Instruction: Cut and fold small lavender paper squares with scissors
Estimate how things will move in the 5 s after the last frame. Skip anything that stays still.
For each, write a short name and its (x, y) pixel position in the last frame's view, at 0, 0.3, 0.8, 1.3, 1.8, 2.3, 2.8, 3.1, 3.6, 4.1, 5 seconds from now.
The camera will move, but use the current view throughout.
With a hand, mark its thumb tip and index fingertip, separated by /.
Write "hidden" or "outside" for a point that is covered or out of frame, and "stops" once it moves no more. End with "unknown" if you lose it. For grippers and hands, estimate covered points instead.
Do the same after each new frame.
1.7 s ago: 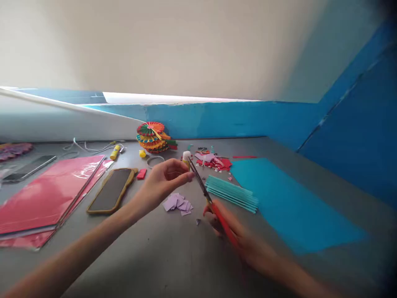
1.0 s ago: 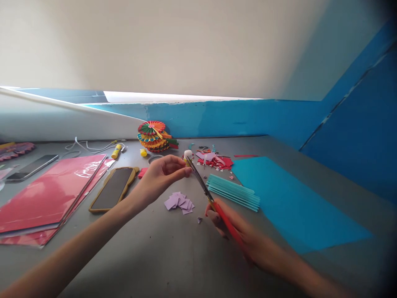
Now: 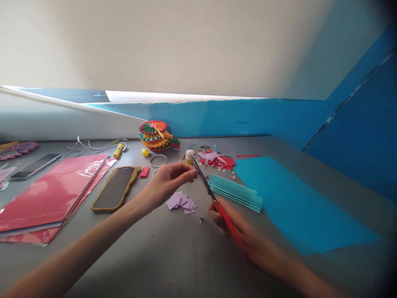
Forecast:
scissors with red and yellow handles: (216, 203) (216, 203) (227, 193) (222, 194) (219, 192) (217, 194) (228, 189) (234, 189) (236, 190) (239, 193) (209, 203)
small folded lavender paper piece: (202, 220) (202, 220) (202, 220) (202, 220) (202, 220) (204, 212) (206, 204) (202, 203) (204, 202) (204, 199) (181, 173)
left hand: (198, 172)/(200, 178) (198, 171)/(200, 177) (164, 187)/(161, 190) (156, 179)/(157, 182) (168, 187)/(173, 191) (203, 219)/(201, 219) (199, 206)/(205, 207) (194, 207)/(203, 203) (193, 208)/(206, 204) (204, 200)/(208, 198) (182, 172)/(184, 167)
right hand: (212, 209)/(215, 220) (212, 210)/(212, 217) (221, 194)/(219, 205) (219, 195)/(216, 205) (214, 197)/(216, 204) (212, 201)/(213, 206) (212, 197)/(213, 198) (209, 201)/(209, 203) (209, 200)/(207, 199) (210, 200)/(212, 201) (201, 214)/(207, 216)

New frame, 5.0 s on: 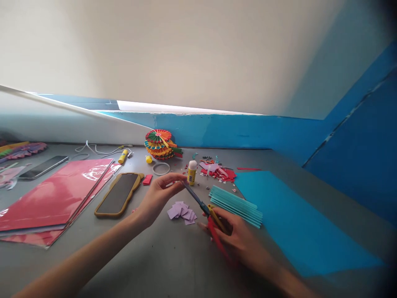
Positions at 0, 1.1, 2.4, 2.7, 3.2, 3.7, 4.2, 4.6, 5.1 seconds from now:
scissors with red and yellow handles: (210, 215) (214, 222) (213, 223) (214, 221) (214, 222) (214, 222) (220, 210) (220, 205) (227, 218)
small folded lavender paper piece: (185, 184) (197, 194) (195, 193) (192, 191) (192, 190) (190, 189) (174, 178) hidden hidden
left hand: (186, 182)/(187, 178) (196, 194)/(190, 188) (195, 194)/(184, 190) (193, 191)/(180, 188) (192, 188)/(178, 186) (191, 188)/(175, 185) (175, 179)/(165, 176) (164, 186)/(162, 182) (177, 221)/(176, 211)
right hand: (203, 225)/(208, 228) (214, 269)/(202, 224) (210, 239)/(207, 240) (211, 239)/(210, 239) (212, 235)/(212, 242) (212, 236)/(212, 242) (214, 218)/(216, 224) (213, 216)/(216, 217) (228, 225)/(231, 220)

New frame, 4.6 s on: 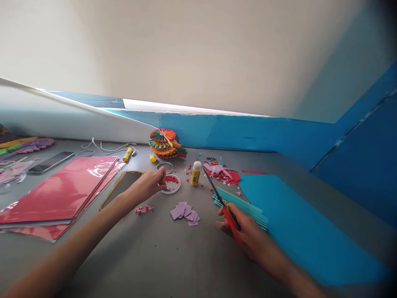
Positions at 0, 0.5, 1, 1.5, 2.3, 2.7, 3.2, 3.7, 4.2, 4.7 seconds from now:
scissors with red and yellow handles: (225, 208) (231, 220) (235, 231) (232, 229) stops
small lavender paper square: hidden hidden (177, 209) (196, 220) (191, 234) (194, 237) (195, 241) (195, 243) (195, 246) (195, 248)
left hand: (167, 186)/(165, 182) (180, 222)/(179, 212) (171, 208)/(177, 211) (194, 224)/(197, 210) (192, 231)/(195, 237) (194, 237)/(194, 238) (196, 241)/(196, 245) (194, 240)/(194, 242) (196, 243)/(197, 248) (196, 244)/(197, 249)
right hand: (218, 218)/(220, 220) (231, 228)/(235, 223) (241, 245)/(243, 239) (205, 228)/(193, 220) (213, 241)/(190, 234) (203, 231)/(198, 237) (197, 234)/(197, 244) (199, 235)/(200, 248) (198, 237)/(198, 250) (198, 239)/(200, 252)

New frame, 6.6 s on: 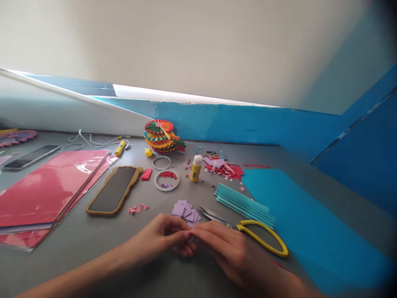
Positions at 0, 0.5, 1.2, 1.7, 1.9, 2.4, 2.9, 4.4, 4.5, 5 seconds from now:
small lavender paper square: (190, 234) (190, 235) (192, 231) (195, 236) (198, 241) (198, 244) (196, 234) (192, 231) (193, 231) (197, 232)
left hand: (195, 233)/(198, 241) (194, 231)/(196, 240) (194, 232)/(197, 239) (196, 237)/(197, 240) (197, 243)/(196, 242) (201, 250)/(198, 248) (196, 232)/(195, 237) (195, 227)/(193, 236) stops
right hand: (207, 244)/(188, 236) (209, 252)/(191, 238) (209, 250)/(193, 236) (207, 232)/(197, 234) (203, 231)/(204, 249) (205, 236)/(203, 251) (209, 238)/(199, 241) (210, 255)/(193, 238) (211, 255)/(194, 240) (212, 229)/(202, 229)

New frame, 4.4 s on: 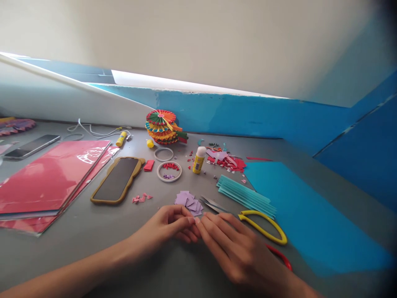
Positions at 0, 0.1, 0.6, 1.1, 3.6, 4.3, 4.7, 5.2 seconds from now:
scissors with red and yellow handles: (237, 219) (237, 219) (237, 219) (237, 219) (236, 217) (225, 220) (218, 242) (215, 242)
small lavender paper square: (195, 220) (196, 220) (200, 221) (203, 230) (188, 201) (188, 199) (186, 201) (190, 208)
left hand: (198, 216)/(196, 225) (199, 216)/(197, 226) (200, 216)/(199, 228) (206, 233)/(208, 244) (188, 199)/(188, 213) (188, 200)/(186, 210) (186, 198)/(182, 210) (189, 206)/(186, 219)
right hand: (213, 242)/(196, 226) (214, 242)/(197, 228) (215, 219)/(205, 219) (206, 230)/(208, 244) (262, 241)/(249, 227) (247, 249)/(220, 241) outside/(209, 244) outside/(209, 249)

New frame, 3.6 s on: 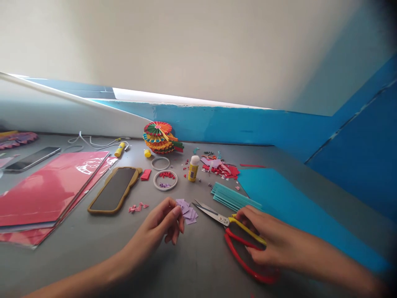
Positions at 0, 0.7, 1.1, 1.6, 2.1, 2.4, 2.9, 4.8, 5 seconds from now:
scissors with red and yellow handles: (229, 223) (212, 225) (206, 247) (204, 248) (208, 252) (207, 251) (207, 252) hidden hidden
small lavender paper square: (182, 209) (181, 206) (178, 208) (182, 214) (184, 218) (183, 217) (184, 218) (179, 209) (179, 208)
left hand: (182, 207)/(181, 220) (180, 207)/(178, 217) (178, 205)/(175, 217) (181, 212)/(179, 226) (183, 216)/(179, 231) (183, 215)/(179, 229) (184, 216)/(180, 230) (178, 207)/(176, 220) (177, 206)/(175, 219)
right hand: (255, 248)/(242, 233) (230, 250)/(211, 247) outside/(201, 250) outside/(201, 255) (205, 245)/(197, 260) (202, 242)/(199, 257) (202, 286)/(199, 257) unknown

